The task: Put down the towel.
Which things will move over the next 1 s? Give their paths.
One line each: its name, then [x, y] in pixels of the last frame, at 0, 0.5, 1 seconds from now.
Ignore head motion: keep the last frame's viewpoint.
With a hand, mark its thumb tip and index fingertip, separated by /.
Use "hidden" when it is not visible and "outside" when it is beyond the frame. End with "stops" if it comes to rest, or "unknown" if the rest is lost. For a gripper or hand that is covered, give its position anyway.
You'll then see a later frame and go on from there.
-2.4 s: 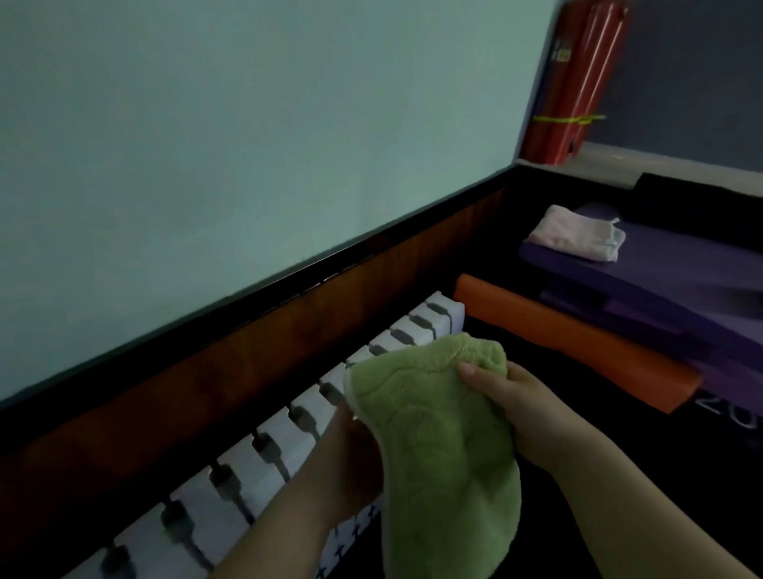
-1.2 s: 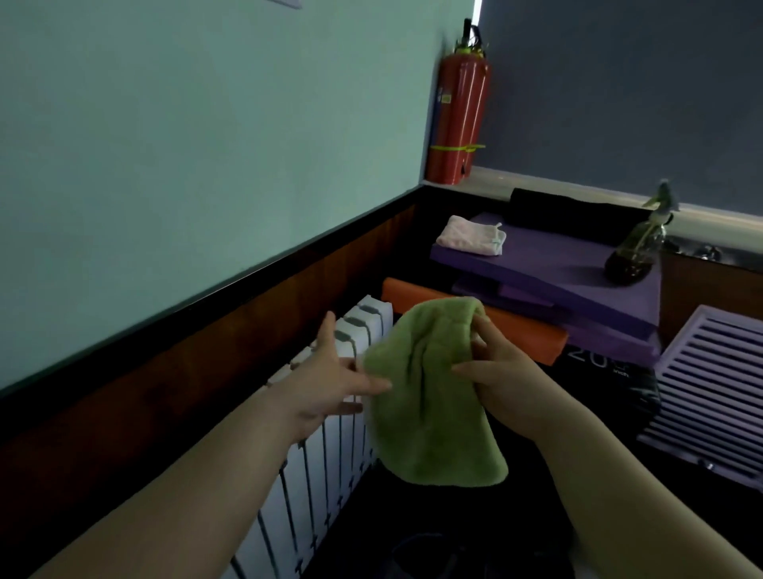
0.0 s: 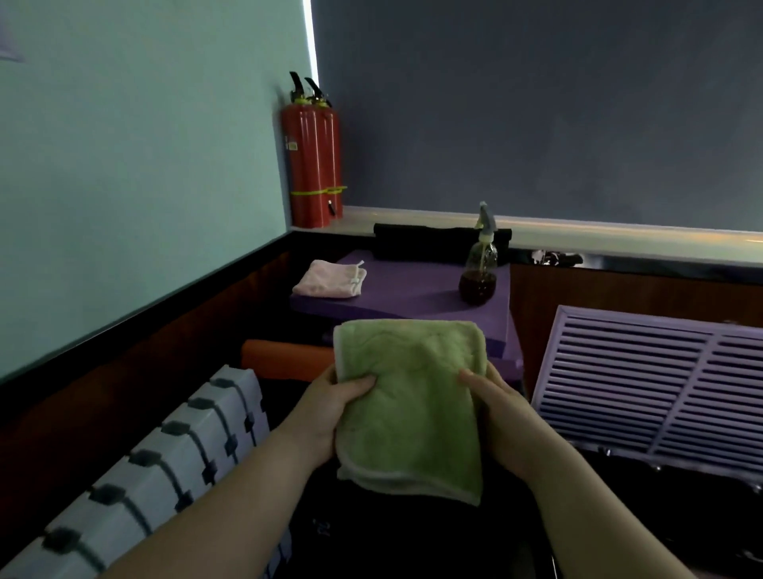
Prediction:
green towel with white trim: [410, 404] [407, 366] [398, 281]
left hand: [380, 379]/[384, 362] [370, 341]/[360, 307] [384, 293]/[378, 277]
right hand: [449, 367]/[445, 351] [436, 358]/[439, 333] [401, 283]/[422, 262]

